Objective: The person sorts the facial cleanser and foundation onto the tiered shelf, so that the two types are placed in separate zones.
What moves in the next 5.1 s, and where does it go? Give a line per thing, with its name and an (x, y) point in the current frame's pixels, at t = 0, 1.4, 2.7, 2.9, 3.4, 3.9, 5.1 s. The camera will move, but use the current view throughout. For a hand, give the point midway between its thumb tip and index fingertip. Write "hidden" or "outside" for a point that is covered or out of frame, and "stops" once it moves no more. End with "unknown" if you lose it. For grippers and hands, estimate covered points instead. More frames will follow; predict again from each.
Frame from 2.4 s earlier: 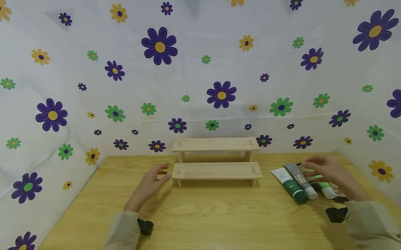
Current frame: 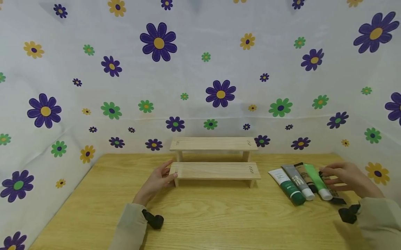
light green tube with white cap: (318, 182) (314, 180) (307, 160) (303, 160) (291, 154) (282, 149) (266, 146)
right hand: (321, 167) (313, 177) (312, 158) (307, 157) (297, 153) (286, 148) (270, 145)

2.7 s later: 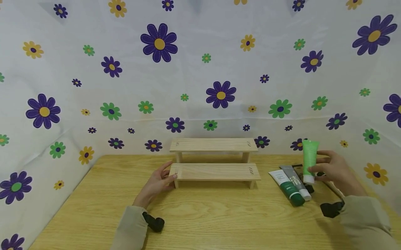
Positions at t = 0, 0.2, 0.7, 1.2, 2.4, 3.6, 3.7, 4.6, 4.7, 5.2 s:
light green tube with white cap: (310, 161) (306, 160) (295, 153) (286, 149) (270, 145) (254, 140) (252, 140) (242, 134) (241, 134) (232, 131)
right hand: (312, 159) (307, 158) (297, 154) (285, 149) (270, 146) (255, 142) (254, 141) (244, 136) (242, 135) (232, 133)

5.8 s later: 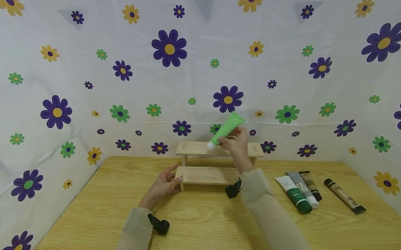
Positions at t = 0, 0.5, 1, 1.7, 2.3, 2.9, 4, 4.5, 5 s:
light green tube with white cap: (225, 131) (213, 128) (200, 127) (188, 129) stops
right hand: (225, 133) (212, 132) (201, 131) (192, 131) (195, 133) (213, 130) (247, 133) (262, 134) (272, 138)

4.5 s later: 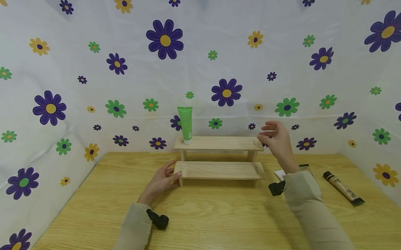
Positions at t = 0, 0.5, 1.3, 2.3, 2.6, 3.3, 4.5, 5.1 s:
white and dark green tube: (279, 175) (279, 175) (279, 175) (279, 175) (279, 175) (279, 175) (289, 188) (281, 185)
right hand: (261, 128) (271, 133) (285, 140) (286, 156) (290, 159) (296, 169) (288, 176) (276, 175)

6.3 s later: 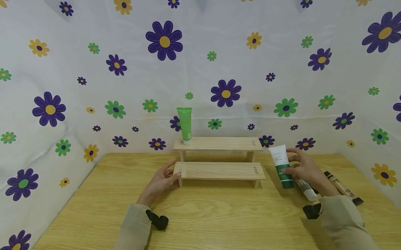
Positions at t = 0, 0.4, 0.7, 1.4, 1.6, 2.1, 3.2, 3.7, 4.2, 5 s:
white and dark green tube: (282, 167) (283, 160) (283, 154) (270, 144) (266, 143) (258, 139) (241, 134) (233, 133) (226, 131) (219, 128)
right hand: (283, 159) (284, 154) (284, 148) (272, 139) (269, 138) (261, 136) (245, 131) (238, 131) (230, 130) (223, 127)

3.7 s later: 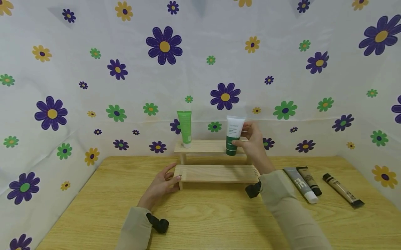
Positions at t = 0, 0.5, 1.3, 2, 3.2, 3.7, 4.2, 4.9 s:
white and dark green tube: (233, 135) (226, 134) (219, 131) (215, 130) stops
right hand: (238, 133) (230, 132) (222, 129) (220, 129) (259, 135) (271, 139) (280, 147) (289, 156)

